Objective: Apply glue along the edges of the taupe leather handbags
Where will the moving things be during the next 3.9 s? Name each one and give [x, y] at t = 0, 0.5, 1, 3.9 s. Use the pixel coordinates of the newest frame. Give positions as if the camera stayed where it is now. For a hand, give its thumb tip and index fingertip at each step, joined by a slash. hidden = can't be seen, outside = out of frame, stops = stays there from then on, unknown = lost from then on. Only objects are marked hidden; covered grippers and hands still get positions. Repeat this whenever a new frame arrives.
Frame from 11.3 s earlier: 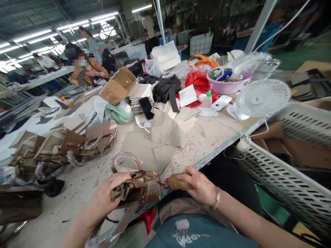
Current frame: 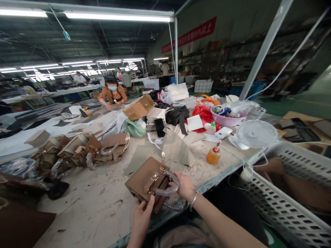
taupe leather handbag: [152, 184] [153, 181] [159, 184] [159, 176]
left hand: [151, 197]/[154, 198] [146, 189]/[154, 193] [146, 190]/[148, 196] [160, 186]/[160, 183]
right hand: [171, 183]/[171, 179] [166, 186]/[166, 192] [160, 218]/[160, 216] [162, 190]/[164, 189]

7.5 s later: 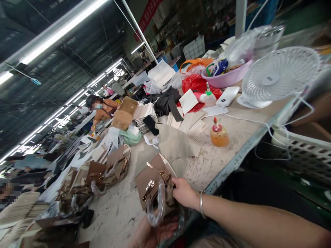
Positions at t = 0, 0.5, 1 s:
left hand: [164, 207]/[173, 213] [164, 199]/[170, 200] [159, 196]/[159, 186]

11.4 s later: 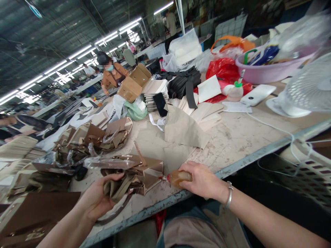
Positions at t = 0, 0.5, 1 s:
taupe leather handbag: [132, 177] [143, 157] [143, 157]
left hand: [122, 179]/[125, 176] [135, 154]/[137, 152] [136, 153]/[139, 150]
right hand: [182, 182]/[180, 177] [187, 183]/[182, 178] [189, 187]/[183, 183]

